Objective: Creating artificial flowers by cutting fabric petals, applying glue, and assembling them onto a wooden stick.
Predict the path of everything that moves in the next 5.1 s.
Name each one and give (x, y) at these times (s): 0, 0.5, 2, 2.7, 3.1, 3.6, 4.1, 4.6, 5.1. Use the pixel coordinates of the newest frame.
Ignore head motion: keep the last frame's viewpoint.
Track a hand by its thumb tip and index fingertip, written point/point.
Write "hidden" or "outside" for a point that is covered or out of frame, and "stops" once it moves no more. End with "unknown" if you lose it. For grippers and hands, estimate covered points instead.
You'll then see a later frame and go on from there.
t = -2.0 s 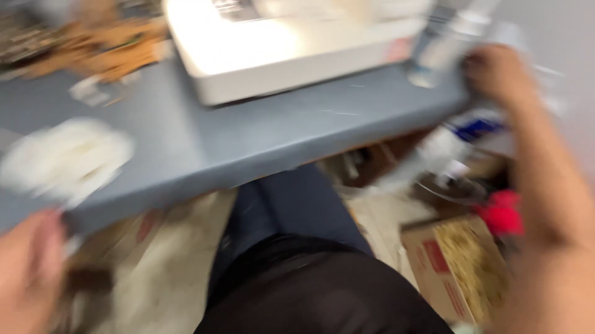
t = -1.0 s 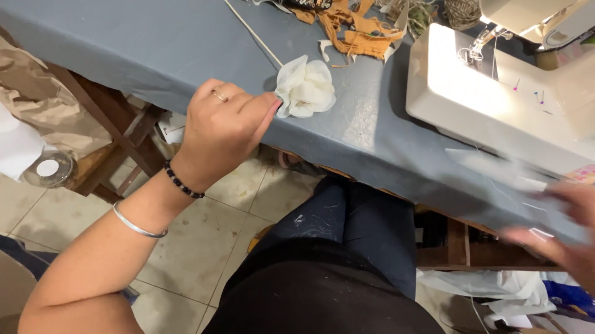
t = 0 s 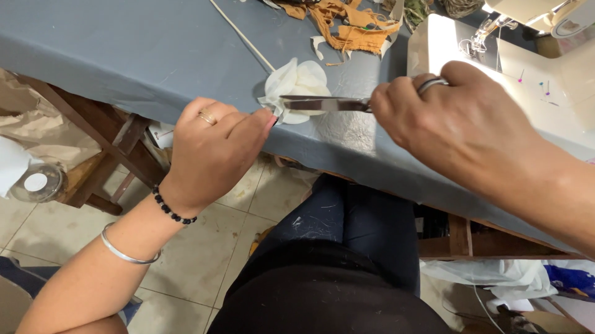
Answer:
silver metal scissors: (363, 105) (356, 108) (395, 190) (408, 166) (406, 150) (405, 146) (406, 145) (391, 144) (377, 132)
left hand: (267, 114)/(258, 127) (269, 118)/(261, 130) (191, 211)/(210, 218) (325, 92)/(339, 107) (337, 82)/(322, 105) (336, 94)/(337, 97) (337, 77)/(325, 95) (321, 74)/(332, 78) (318, 78)/(329, 83)
right hand: (420, 85)/(414, 106) (405, 84)/(416, 108) (413, 246)/(434, 183) (415, 205)/(449, 184) (417, 190)/(453, 172) (415, 184)/(451, 170) (415, 183)/(454, 170) (399, 172)/(430, 165) (391, 159)/(412, 153)

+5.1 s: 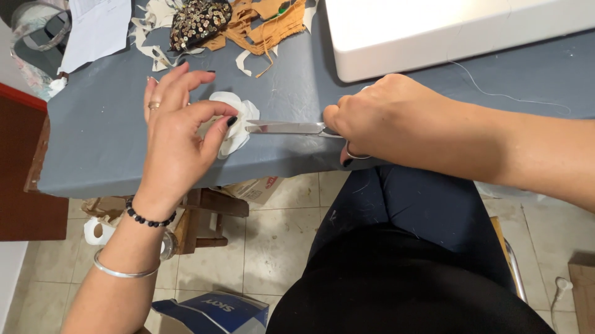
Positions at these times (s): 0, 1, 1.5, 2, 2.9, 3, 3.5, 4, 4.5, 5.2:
silver metal scissors: (316, 128) (289, 160) (282, 152) (284, 148) (280, 155) (281, 152) (276, 169) (276, 154) (291, 145) (331, 132)
left hand: (225, 119)/(234, 118) (217, 126)/(223, 121) (217, 128)/(222, 123) (217, 122)/(227, 118) (224, 127)/(229, 115) (224, 129)/(229, 114) (226, 128)/(229, 111) (226, 131)/(231, 113) (221, 124)/(221, 124) (232, 79)/(232, 87)
right hand: (348, 145)/(363, 132) (310, 166)/(315, 199) (299, 162)/(301, 188) (305, 171)/(303, 187) (299, 178)/(293, 189) (299, 182)/(293, 189) (303, 189)/(293, 209) (295, 183)/(285, 194) (313, 181)/(296, 185) (354, 178)/(373, 158)

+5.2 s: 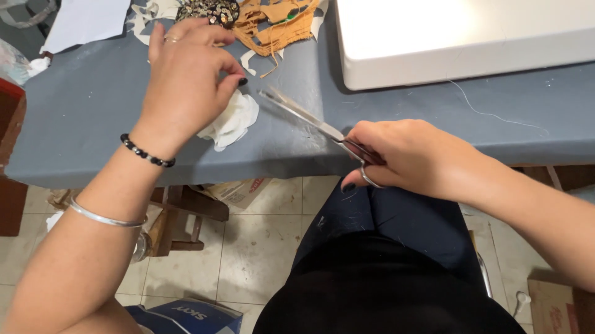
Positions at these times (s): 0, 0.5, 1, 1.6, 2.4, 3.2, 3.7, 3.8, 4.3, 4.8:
silver metal scissors: (333, 134) (334, 132) (323, 130) (321, 128) (314, 109) (298, 108) (294, 107) (295, 108) (296, 111) (378, 127)
left hand: (239, 75)/(238, 83) (242, 108)/(242, 119) (238, 83)/(241, 86) (226, 84)/(235, 86) (218, 92)/(226, 92) (220, 87)/(230, 85) (222, 86)/(230, 84) (222, 86)/(230, 84) (227, 77)/(231, 78) (2, 107)/(9, 127)
right hand: (352, 180)/(372, 162) (349, 177)/(381, 155) (339, 167)/(365, 145) (341, 157)/(366, 138) (335, 140)/(362, 119) (336, 122)/(344, 117) (336, 119)/(335, 114) (332, 122)/(333, 116) (338, 124)/(333, 123) (393, 165)/(406, 145)

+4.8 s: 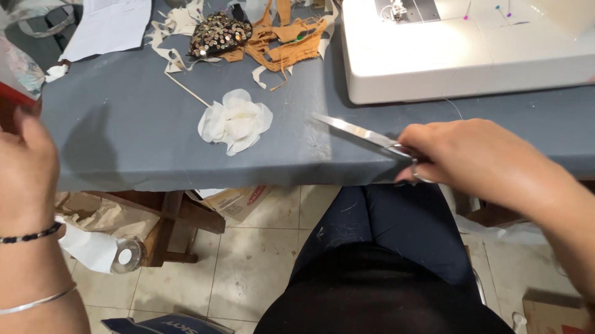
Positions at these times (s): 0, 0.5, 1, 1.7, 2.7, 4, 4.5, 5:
silver metal scissors: (383, 142) (436, 124) (431, 123) (435, 115) stops
black sequined pincushion: (220, 35) (220, 35) (220, 35) (220, 35) (74, 10) (81, 110) stops
tan burlap strip: hidden hidden hidden outside outside outside outside (249, 17)
left hand: (24, 108)/(27, 128) (103, 161)/(111, 145) (131, 165)/(130, 173) (183, 44)/(180, 36) (97, 41)/outside outside unknown
right hand: (400, 177)/(411, 159) (472, 140)/(452, 120) (495, 136)/(459, 129) (374, 149)/(361, 146) (376, 142)/(376, 155) (372, 134)/(380, 143) (375, 136)/(371, 142) (376, 136)/(366, 137)

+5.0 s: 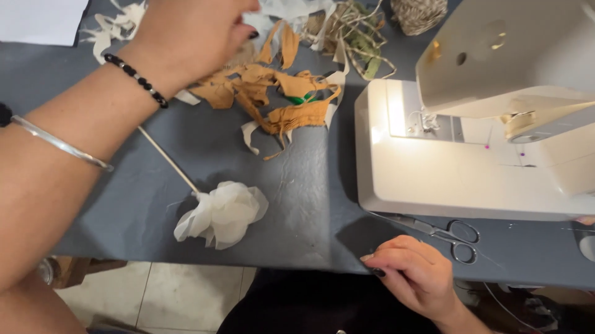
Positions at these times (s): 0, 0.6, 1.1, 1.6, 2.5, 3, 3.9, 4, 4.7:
tan burlap strip: (240, 56) (147, 50) stops
ragged orange fabric piece: (288, 100) (303, 100) (280, 109) (245, 122) (234, 61) (257, 57) (225, 68) (226, 77) (228, 92)
left hand: (243, 25)/(234, 22) (285, 90)/(288, 101) unknown
right hand: (381, 265)/(370, 262) (374, 274)/(376, 268) (373, 294)/(369, 264) (240, 117)/(269, 131) (254, 36)/(262, 57) (252, 1)/(258, 15) (264, 36)/(249, 20) (276, 45)/(240, 5) (379, 186)/(367, 180)

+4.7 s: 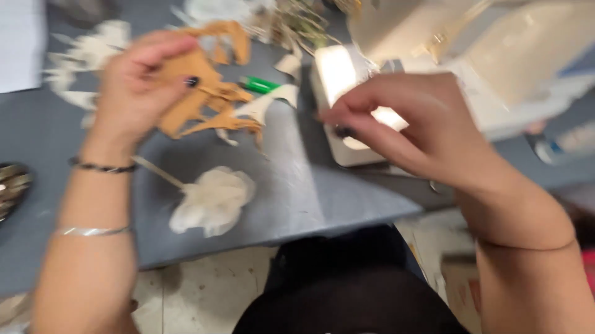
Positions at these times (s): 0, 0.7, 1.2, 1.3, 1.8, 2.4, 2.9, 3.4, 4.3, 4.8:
silver metal scissors: (423, 181) (409, 181) (366, 156) (309, 160) (220, 106) (230, 99) (219, 101) (231, 94) (232, 93) (216, 90)
ragged orange fabric piece: (195, 88) (201, 85) (190, 74) (178, 69) (144, 73) (136, 72) (147, 77) (139, 68) (171, 89) (172, 99)
left hand: (193, 78)/(190, 44) (202, 84)/(203, 46) (197, 79)/(186, 23) (184, 74)/(167, 13) (168, 84)/outside (164, 81)/outside (171, 88)/outside (164, 82)/outside (165, 57)/(171, 61) (164, 57)/(173, 65)
right hand: (339, 115)/(330, 115) (456, 191)/(424, 170) (378, 214)/(358, 187) (320, 187)/(306, 173) (239, 154)/(252, 130) (250, 146)/(272, 127) (244, 159)/(260, 128) (257, 147)/(278, 127) (258, 142)/(278, 125) (240, 141)/(265, 121)

